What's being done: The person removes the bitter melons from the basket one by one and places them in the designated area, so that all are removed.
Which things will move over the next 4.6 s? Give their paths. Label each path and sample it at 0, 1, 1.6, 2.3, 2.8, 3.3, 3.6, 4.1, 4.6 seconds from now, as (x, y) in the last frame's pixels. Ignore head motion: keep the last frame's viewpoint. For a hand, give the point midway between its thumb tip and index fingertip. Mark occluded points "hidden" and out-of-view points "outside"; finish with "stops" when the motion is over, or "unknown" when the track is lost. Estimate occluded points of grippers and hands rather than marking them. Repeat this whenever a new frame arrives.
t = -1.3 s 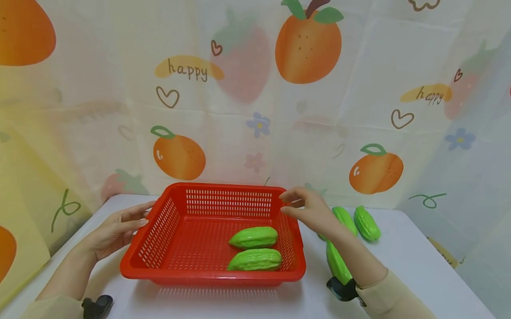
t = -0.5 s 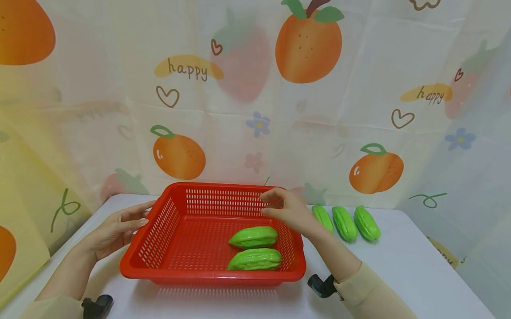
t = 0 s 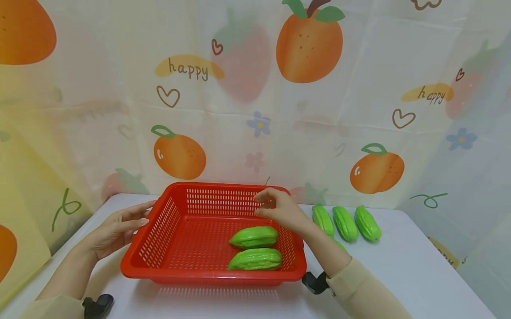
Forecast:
right hand: (250, 205) (240, 211) (240, 216) (242, 224) (246, 232) (251, 235) (250, 236) (246, 235) (242, 230)

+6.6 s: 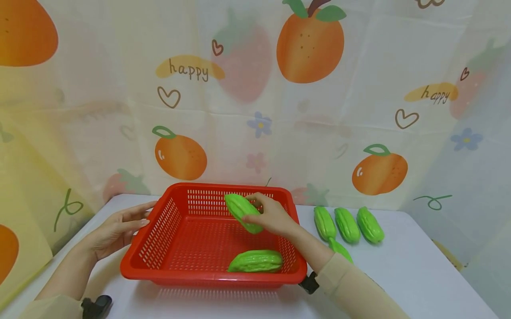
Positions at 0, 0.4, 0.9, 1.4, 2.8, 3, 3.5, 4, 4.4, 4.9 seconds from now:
green bitter melon: (244, 213) (245, 207) (247, 205) (256, 201) (295, 209) (304, 211) (328, 218) (344, 226) (355, 236) (362, 249)
right hand: (239, 208) (239, 203) (240, 199) (250, 195) (289, 203) (300, 205) (323, 212) (336, 213) (345, 221) (354, 233)

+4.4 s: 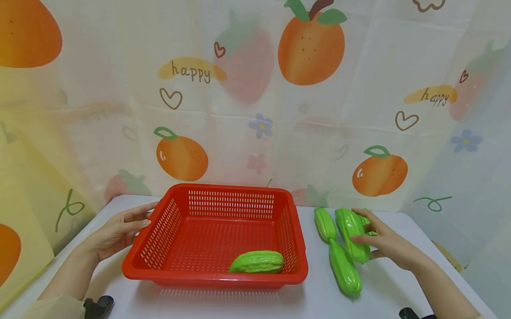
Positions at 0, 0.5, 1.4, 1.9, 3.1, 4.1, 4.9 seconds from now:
green bitter melon: (355, 237) (362, 250) (369, 265) (369, 267) (366, 267) stops
right hand: (345, 222) (354, 234) (362, 252) (362, 255) (362, 257) (363, 250) (355, 236)

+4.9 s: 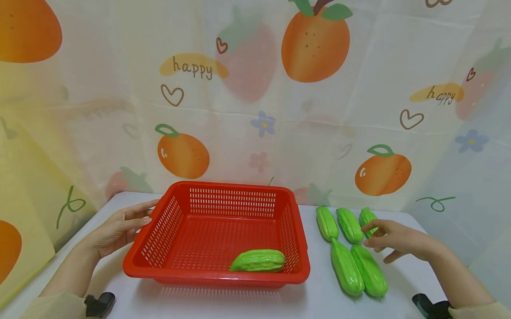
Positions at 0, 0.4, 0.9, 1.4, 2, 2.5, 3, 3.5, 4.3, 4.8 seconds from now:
right hand: (358, 236) (345, 226) (329, 220) (315, 218) (297, 221) (279, 227) (262, 236) (250, 237) (237, 236) (238, 246)

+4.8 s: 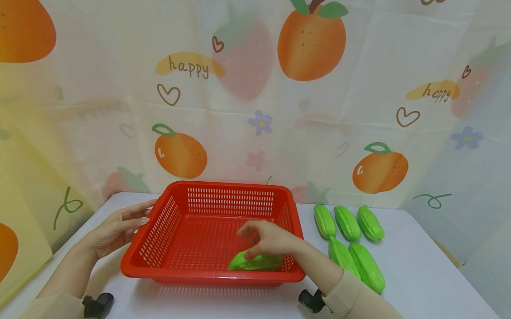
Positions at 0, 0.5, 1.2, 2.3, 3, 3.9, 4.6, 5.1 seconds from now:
green bitter melon: (257, 261) (257, 261) (255, 259) (248, 251) (245, 239) (249, 221) (260, 212) (271, 208)
right hand: (237, 245) (241, 255) (247, 261) (239, 249) (236, 234) (240, 213) (252, 203) (261, 200)

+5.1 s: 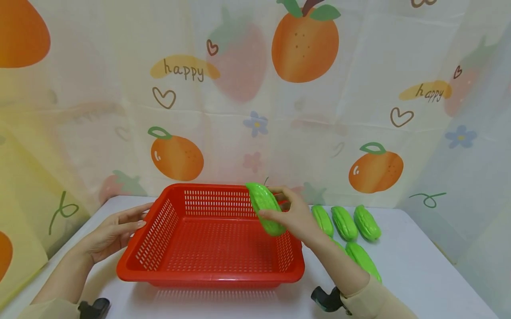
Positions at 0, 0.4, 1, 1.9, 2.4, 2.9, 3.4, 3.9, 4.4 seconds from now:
green bitter melon: (267, 209) (280, 206) (298, 206) (331, 211) (345, 215) (357, 219) (369, 228) (380, 246) (387, 261)
right hand: (258, 201) (271, 198) (290, 197) (322, 200) (334, 202) (345, 207) (357, 216) (368, 230) (373, 242)

